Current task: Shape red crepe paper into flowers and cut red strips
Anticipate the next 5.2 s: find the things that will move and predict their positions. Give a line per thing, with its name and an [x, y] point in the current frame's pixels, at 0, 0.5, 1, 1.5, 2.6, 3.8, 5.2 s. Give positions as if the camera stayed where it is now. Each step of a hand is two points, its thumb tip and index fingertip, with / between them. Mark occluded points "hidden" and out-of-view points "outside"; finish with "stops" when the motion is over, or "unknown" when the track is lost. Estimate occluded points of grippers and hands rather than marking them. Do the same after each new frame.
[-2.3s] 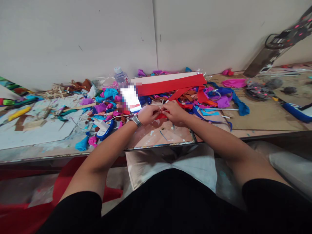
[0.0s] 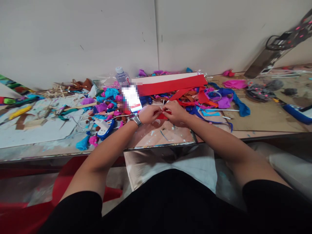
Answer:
left hand: [160, 113]/[159, 115] [160, 113]/[161, 115] [157, 113]/[159, 113] [154, 110]/[156, 111] [152, 109]/[155, 111] [160, 113]/[160, 116] [161, 114]/[158, 116]

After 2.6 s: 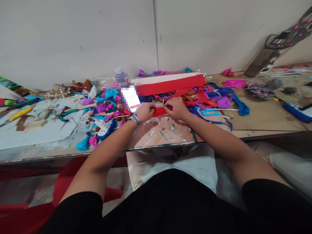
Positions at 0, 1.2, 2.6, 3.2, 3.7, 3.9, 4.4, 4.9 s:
left hand: [152, 110]/[155, 111] [160, 113]/[159, 116] [161, 114]/[158, 116] [161, 113]/[160, 116] [159, 113]/[160, 115] [160, 110]/[160, 115] stops
right hand: [165, 108]/[165, 108] [163, 112]/[162, 113] stops

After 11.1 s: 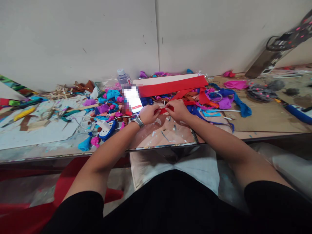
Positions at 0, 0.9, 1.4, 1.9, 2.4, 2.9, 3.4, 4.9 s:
small red crepe paper strip: [163, 111] [163, 114] [162, 115] [162, 114] [161, 115] [161, 116] [160, 118] [161, 115]
left hand: [159, 111]/[159, 113] [161, 113]/[161, 116] [160, 114]/[161, 117] [162, 111]/[160, 116] [163, 111]/[160, 116] [157, 114]/[159, 117] [160, 117]/[164, 118] [163, 112]/[160, 117]

